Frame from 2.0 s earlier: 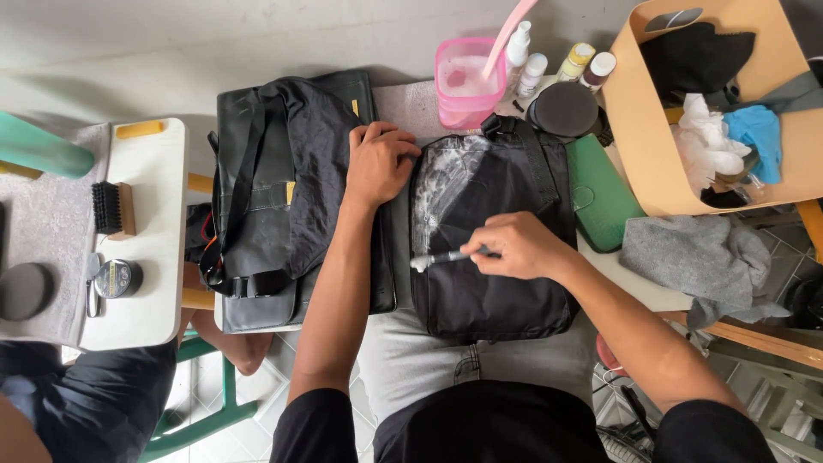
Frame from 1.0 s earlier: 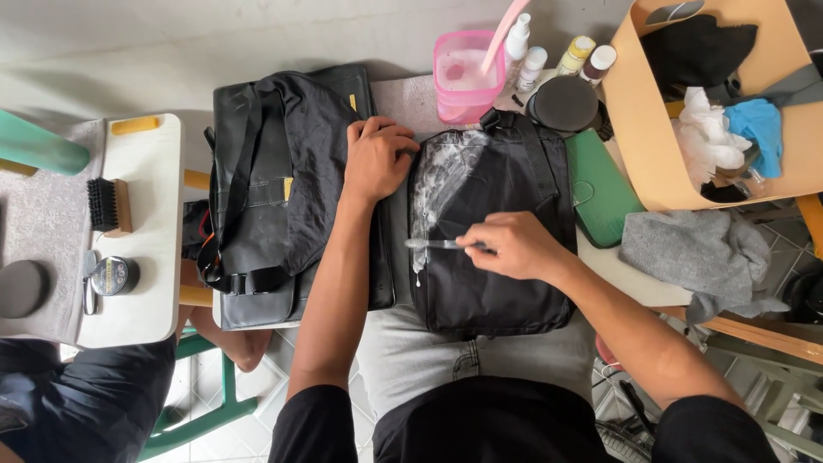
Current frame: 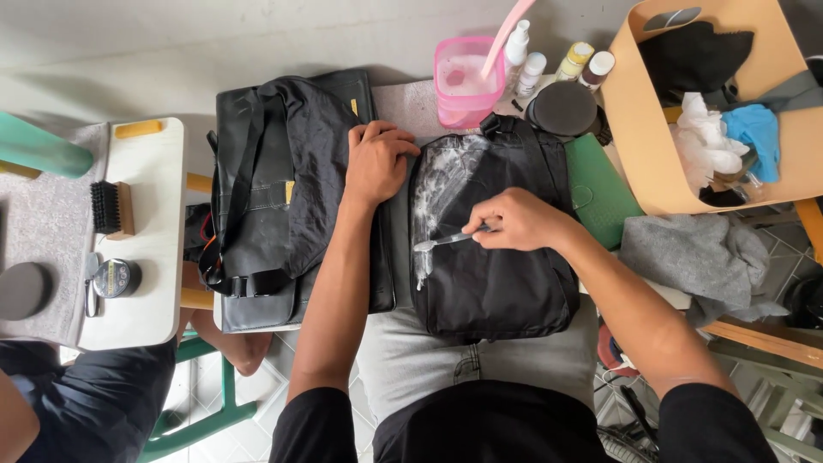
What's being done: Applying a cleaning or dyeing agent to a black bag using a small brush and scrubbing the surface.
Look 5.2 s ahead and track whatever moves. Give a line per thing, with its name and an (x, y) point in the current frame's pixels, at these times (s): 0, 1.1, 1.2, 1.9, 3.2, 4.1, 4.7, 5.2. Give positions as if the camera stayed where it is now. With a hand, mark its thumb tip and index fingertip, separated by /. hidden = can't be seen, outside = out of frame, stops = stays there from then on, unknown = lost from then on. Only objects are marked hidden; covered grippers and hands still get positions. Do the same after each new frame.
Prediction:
small grey toothbrush: (458, 237) (451, 198) (461, 183) (466, 174) (472, 183) (508, 167) (493, 70) (504, 73)
left hand: (398, 157)/(416, 158) (395, 151)/(416, 157) (395, 150)/(416, 158) (395, 150)/(415, 157) (394, 149)/(417, 158) (397, 148)/(418, 156) (394, 155)/(418, 154) (406, 137)/(412, 125)
right hand: (480, 238)/(475, 236) (469, 195)/(465, 192) (470, 188)/(464, 184) (475, 182)/(468, 177) (484, 194)/(485, 190) (517, 182)/(522, 181) (503, 78)/(500, 71) (517, 82)/(515, 82)

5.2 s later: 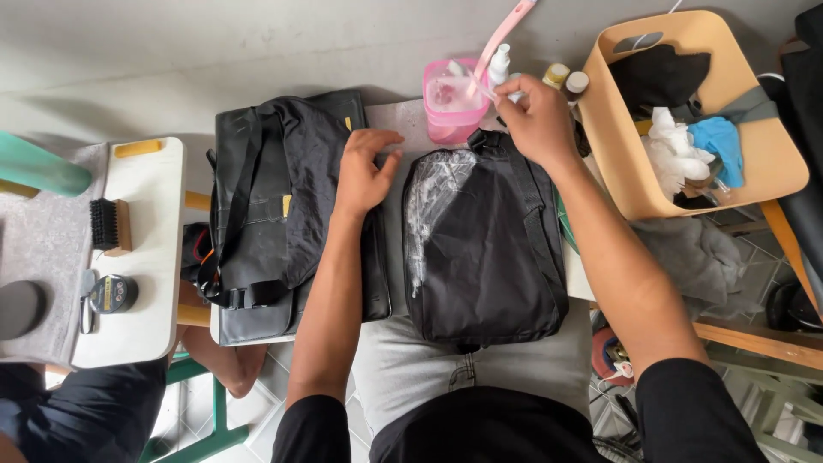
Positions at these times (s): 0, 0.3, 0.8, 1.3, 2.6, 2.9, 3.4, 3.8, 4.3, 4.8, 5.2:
small grey toothbrush: (486, 91) (487, 109) (487, 181) (456, 234) (435, 279) (436, 269) (440, 252) (445, 209) (444, 207) (436, 298) (436, 308)
left hand: (397, 152)/(402, 140) (386, 155)/(393, 138) (448, 354)/(448, 353) (422, 322)/(430, 326) (425, 327)/(428, 331) (425, 327)/(426, 325) (426, 329)/(426, 327) (427, 328)/(426, 329) (427, 329)/(428, 329) (430, 326)/(429, 327) (444, 330)/(432, 321)
right hand: (498, 100)/(497, 100) (497, 112)/(495, 119) (512, 194)/(502, 196) (480, 236)/(471, 236) (452, 275)/(452, 282) (450, 266)/(453, 273) (456, 250)/(452, 249) (458, 213)/(456, 215) (453, 210)/(454, 215) (450, 301)/(459, 302) (452, 308)/(465, 312)

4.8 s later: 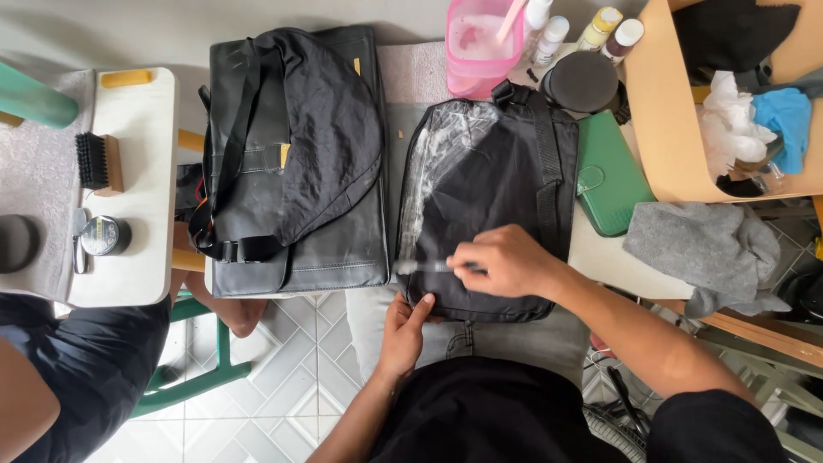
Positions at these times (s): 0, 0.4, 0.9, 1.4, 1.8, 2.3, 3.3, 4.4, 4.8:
black fabric zip bag with foam: (486, 207) (487, 209) (488, 208) (488, 210) (488, 210) (487, 209) (479, 214) (456, 238) (441, 241)
small grey toothbrush: (441, 266) (440, 278) (440, 280) (447, 230) (449, 204) (511, 59) (537, 54) (533, 124) (528, 131)
left hand: (432, 293)/(431, 294) (446, 299)/(435, 289) (446, 300)/(435, 290) (446, 300)/(434, 293) (444, 303)/(433, 289) (444, 301)/(436, 284) (417, 282)/(412, 259) (380, 289)/(377, 291) (356, 279)/(356, 263)
right hand: (456, 271)/(465, 272) (456, 279)/(470, 284) (456, 278)/(472, 287) (463, 237)/(474, 238) (467, 205)/(461, 206) (532, 71)/(528, 62) (560, 61)/(547, 63) (523, 151)/(544, 169) (523, 190)/(543, 174)

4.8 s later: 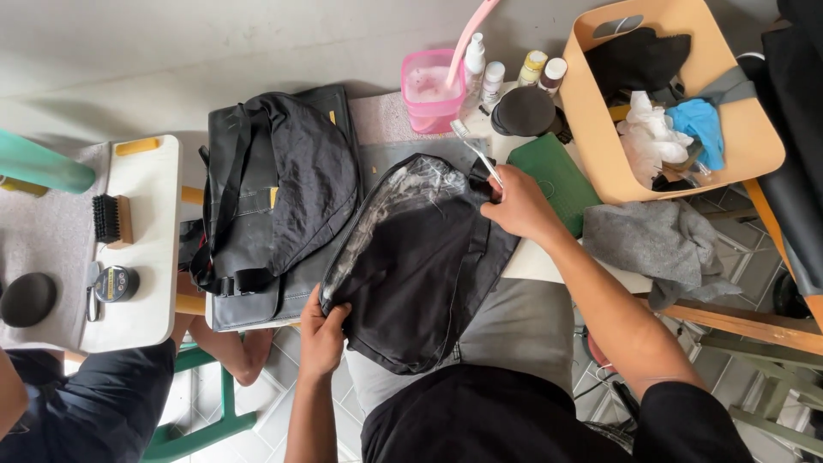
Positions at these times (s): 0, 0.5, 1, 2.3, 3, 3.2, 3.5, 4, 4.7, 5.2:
black fabric zip bag with foam: (419, 261) (461, 210) (469, 213) stops
small grey toothbrush: (484, 157) (587, 154) (475, 163) (414, 170) (407, 192) (406, 192) (408, 188) (413, 174) (451, 115) (454, 77)
left hand: (345, 303)/(344, 288) (366, 195)/(352, 163) (395, 196)/(379, 180) (380, 200)/(360, 137) (383, 212)/(364, 142) (384, 213)/(364, 142) (384, 214)/(366, 143) (387, 216)/(371, 150) (387, 217)/(371, 152) (364, 189)/(367, 151)
right hand: (488, 208)/(502, 192) (571, 208)/(597, 207) (484, 177)/(496, 188) (428, 185)/(413, 168) (421, 198)/(405, 189) (420, 197)/(402, 189) (424, 194)/(406, 183) (432, 186)/(416, 173) (467, 138)/(454, 121) (472, 82)/(474, 96)

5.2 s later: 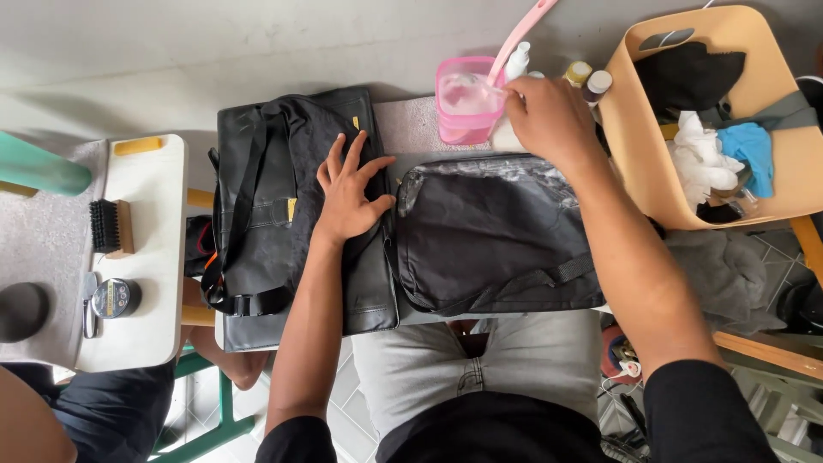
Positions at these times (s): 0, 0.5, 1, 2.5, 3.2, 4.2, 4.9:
small grey toothbrush: (496, 89) (487, 131) (454, 188) (442, 214) (441, 217) (458, 205) (442, 228)
left hand: (389, 203)/(394, 162) (410, 230)/(398, 166) stops
right hand: (518, 95)/(516, 110) (507, 149)/(497, 139) (475, 201)/(457, 186) (459, 226)/(446, 215) (456, 227)/(447, 219) (474, 220)/(465, 208) (459, 243)/(448, 233)

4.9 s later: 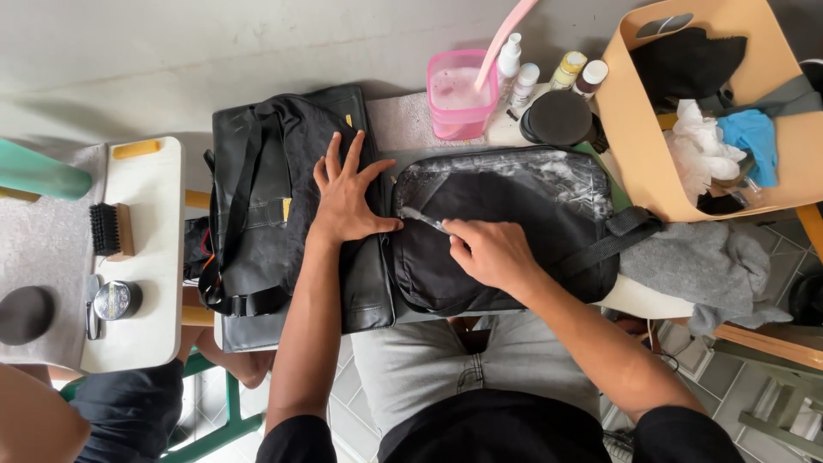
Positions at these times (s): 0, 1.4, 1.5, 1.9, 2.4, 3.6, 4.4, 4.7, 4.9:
small grey toothbrush: (438, 225) (447, 185) (441, 193) (437, 189) (440, 184) (439, 185) (431, 201) (430, 217) (431, 215)
right hand: (456, 240)/(445, 229) (460, 205)/(451, 189) (457, 209)/(448, 195) (454, 200)/(443, 190) (458, 196)/(445, 186) (453, 196)/(444, 187) (447, 207)/(439, 201) (444, 222)/(437, 217) (446, 221)/(439, 214)

